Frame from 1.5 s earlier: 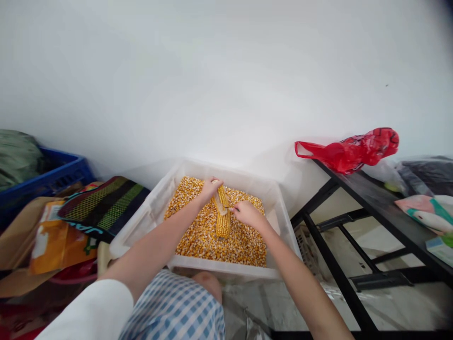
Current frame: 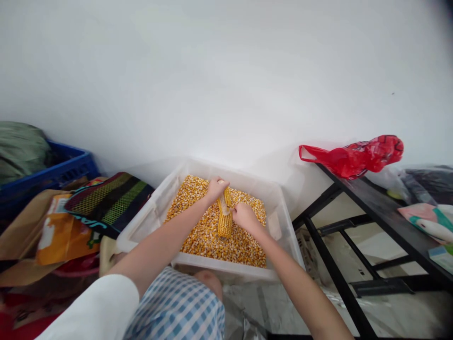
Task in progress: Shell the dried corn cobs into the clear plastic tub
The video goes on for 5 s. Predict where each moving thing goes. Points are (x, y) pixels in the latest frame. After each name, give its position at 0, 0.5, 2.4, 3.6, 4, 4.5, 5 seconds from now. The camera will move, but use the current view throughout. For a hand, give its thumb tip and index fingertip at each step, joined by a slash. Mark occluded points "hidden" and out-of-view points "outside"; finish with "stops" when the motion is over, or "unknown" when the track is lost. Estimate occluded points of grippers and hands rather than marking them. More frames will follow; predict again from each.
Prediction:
dried yellow corn cob: (225, 211) (230, 220) (224, 212) stops
left hand: (229, 183)/(226, 184) (249, 200)/(247, 197) (219, 180)/(223, 185) (223, 179)/(226, 185) (222, 179)/(226, 185) (219, 179)/(224, 185) (227, 182)/(229, 188)
right hand: (232, 210)/(234, 214) (238, 227)/(242, 229) (231, 210)/(234, 216) (232, 210)/(236, 216) (233, 209)/(236, 216) (230, 210)/(233, 217) (232, 213)/(236, 220)

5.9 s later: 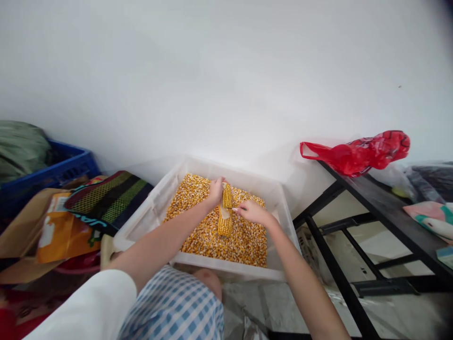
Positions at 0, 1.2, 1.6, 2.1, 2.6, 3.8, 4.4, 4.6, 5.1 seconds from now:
dried yellow corn cob: (225, 210) (225, 210) (223, 224) (225, 210) (226, 211) (229, 219) (230, 215) (226, 212) (226, 212)
small green-handled shelling tool: (233, 209) (232, 205) (232, 205) (233, 205) (234, 207) hidden (242, 214) (238, 207) (237, 204)
left hand: (223, 177)/(228, 184) (223, 178)/(227, 184) (244, 189)/(243, 193) (228, 180)/(232, 185) (235, 183)/(237, 187) (243, 186)/(246, 193) (238, 182)/(243, 192) (225, 177)/(230, 185) (223, 178)/(229, 185)
right hand: (234, 210)/(240, 217) (233, 206)/(236, 212) (227, 221)/(229, 223) (235, 206)/(239, 212) (235, 207)/(238, 213) (246, 209)/(249, 217) (241, 218)/(246, 224) (240, 207)/(244, 215) (239, 205)/(241, 216)

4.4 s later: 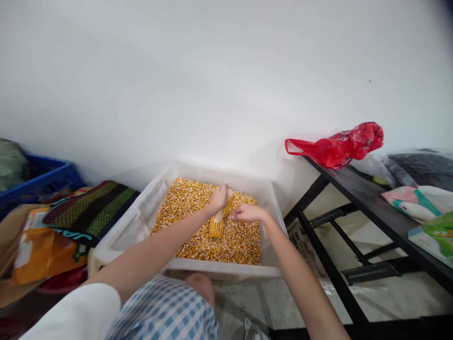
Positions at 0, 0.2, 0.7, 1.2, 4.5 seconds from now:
small green-handled shelling tool: (231, 214) (227, 208) (226, 205) (225, 207) (222, 211)
left hand: (226, 183)/(232, 193) (213, 180)/(220, 187) stops
right hand: (231, 219)/(237, 225) (229, 208)/(234, 215) (228, 206)/(231, 216) (224, 207)/(228, 218) (223, 211)/(231, 219)

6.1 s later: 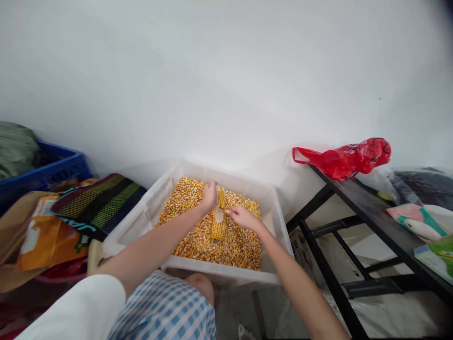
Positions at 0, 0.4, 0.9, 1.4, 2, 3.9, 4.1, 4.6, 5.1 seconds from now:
dried yellow corn cob: (219, 214) (219, 215) (221, 224) (221, 216) (220, 214) (219, 213) (219, 216) (222, 225) (222, 230)
small green-handled shelling tool: (226, 211) (228, 211) (230, 211) (233, 212) (230, 206) (229, 208) (229, 211) (238, 213) (236, 208)
left hand: (216, 181)/(218, 187) (218, 182)/(221, 189) (235, 188)/(238, 196) (227, 182)/(232, 191) (219, 180)/(225, 188) (219, 181)/(226, 189) (221, 181)/(228, 190) (240, 189)/(241, 199) (246, 195)/(245, 204)
right hand: (226, 212)/(231, 221) (229, 212)/(232, 216) (236, 216)/(244, 223) (235, 213)/(239, 221) (232, 208)/(236, 217) (232, 211)/(237, 219) (230, 212)/(235, 220) (238, 218)/(242, 224) (241, 221)/(237, 223)

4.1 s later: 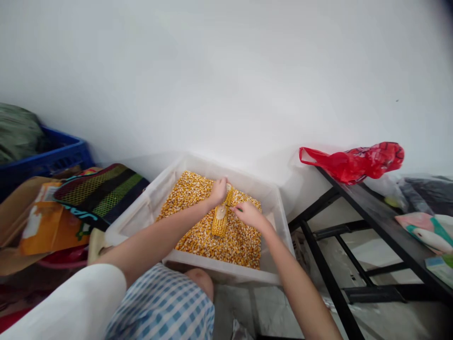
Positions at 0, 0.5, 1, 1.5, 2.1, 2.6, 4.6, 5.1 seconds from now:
dried yellow corn cob: (222, 212) (225, 221) (225, 226) (226, 211) (223, 212) stops
small green-handled shelling tool: (231, 208) (241, 211) (239, 206) (237, 201) (235, 199) (244, 195) (238, 200) (241, 198)
left hand: (225, 177)/(231, 187) (244, 187)/(245, 197) (250, 193)/(248, 202) (229, 177)/(233, 187) (226, 178)/(231, 187) (224, 177)/(229, 186) (218, 179)/(224, 186) (224, 177)/(230, 185)
right hand: (233, 210)/(237, 218) (240, 215)/(244, 222) (244, 219)/(240, 221) (240, 195)/(239, 199) (233, 199)/(232, 205) (242, 195)/(238, 198) (234, 199)/(230, 203) (239, 197)/(234, 201)

